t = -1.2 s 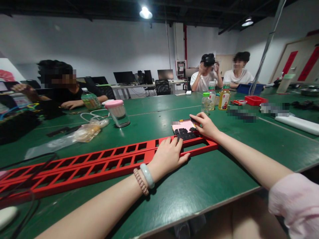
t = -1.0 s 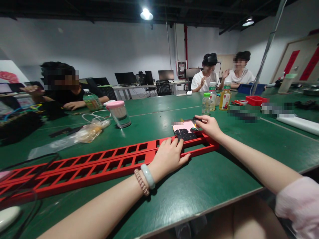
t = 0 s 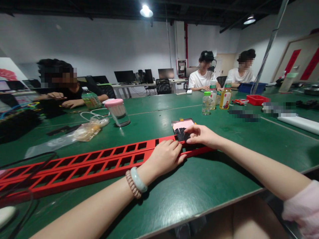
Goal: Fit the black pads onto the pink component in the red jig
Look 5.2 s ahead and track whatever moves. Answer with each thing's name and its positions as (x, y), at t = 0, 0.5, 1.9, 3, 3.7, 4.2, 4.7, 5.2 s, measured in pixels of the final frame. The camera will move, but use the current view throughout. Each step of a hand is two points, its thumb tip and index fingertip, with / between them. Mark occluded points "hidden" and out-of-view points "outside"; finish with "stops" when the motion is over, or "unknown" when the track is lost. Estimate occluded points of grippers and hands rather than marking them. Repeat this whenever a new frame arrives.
black square pad: (186, 136) (185, 142) (183, 147) hidden (184, 148) stops
right hand: (188, 143)/(185, 134) (186, 151)/(181, 140) (184, 154)/(181, 148) (182, 158)/(181, 149) (188, 133)/(187, 134) (187, 129)/(188, 130) (185, 130)/(184, 133) (185, 131)/(184, 134)

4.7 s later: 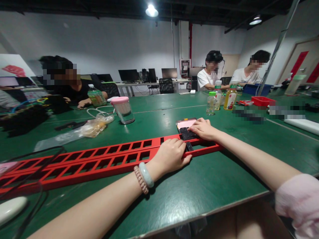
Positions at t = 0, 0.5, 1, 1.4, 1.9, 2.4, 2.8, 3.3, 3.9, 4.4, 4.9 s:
black square pad: hidden (191, 131) (191, 127) (194, 124) (196, 122) (197, 123) (198, 126) (198, 132) (194, 140) (194, 142) (194, 143)
right hand: (190, 129)/(188, 131) (190, 130)/(188, 132) (192, 129)/(189, 127) (196, 128)/(189, 124) (197, 127)/(192, 118) (197, 128)/(195, 120) (198, 132)/(194, 122) (195, 140)/(192, 130) (197, 146)/(191, 138) (196, 150)/(191, 141) (196, 151)/(191, 142)

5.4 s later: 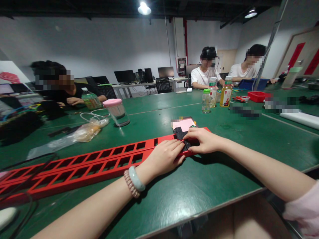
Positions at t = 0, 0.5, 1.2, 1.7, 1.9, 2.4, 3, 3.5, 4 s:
right hand: (190, 151)/(184, 142) (190, 150)/(183, 142) (190, 149)/(183, 143) (190, 149)/(185, 147) (189, 150)/(184, 147) (189, 150)/(187, 150) (189, 138)/(183, 138) (180, 136)/(178, 132) (179, 135)/(182, 134)

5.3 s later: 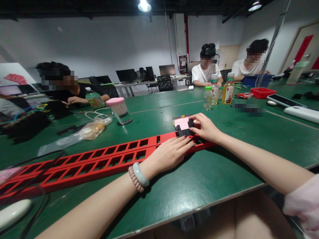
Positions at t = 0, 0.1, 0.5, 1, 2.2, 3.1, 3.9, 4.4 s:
black square pad: (191, 123) (190, 125) (192, 132) (195, 135) (193, 139) (193, 139) (192, 141) hidden
right hand: (192, 128)/(188, 120) (192, 130)/(188, 122) (193, 139)/(188, 130) (196, 144)/(190, 132) (194, 148)/(190, 139) (193, 146)/(191, 140) (193, 148)/(195, 145) (193, 148)/(192, 145)

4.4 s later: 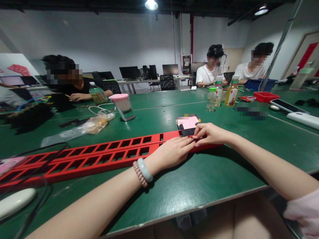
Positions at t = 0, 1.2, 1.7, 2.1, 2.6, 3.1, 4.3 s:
black square pad: hidden (180, 126) (187, 121) (202, 125) (199, 131) (200, 136) (199, 138)
right hand: (196, 147)/(195, 144) (180, 130)/(179, 128) (184, 122)/(186, 118) (200, 122)/(201, 120) (200, 138)/(197, 126) (202, 144)/(199, 133) (200, 146)/(199, 137)

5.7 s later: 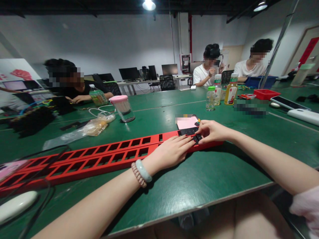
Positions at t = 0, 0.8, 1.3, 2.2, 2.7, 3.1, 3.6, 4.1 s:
right hand: (199, 144)/(197, 138) (199, 146)/(200, 142) (194, 141)/(193, 139) (198, 124)/(196, 125) (201, 124)/(200, 121) (203, 123)/(206, 119) (203, 127)/(205, 123) (202, 135)/(198, 125)

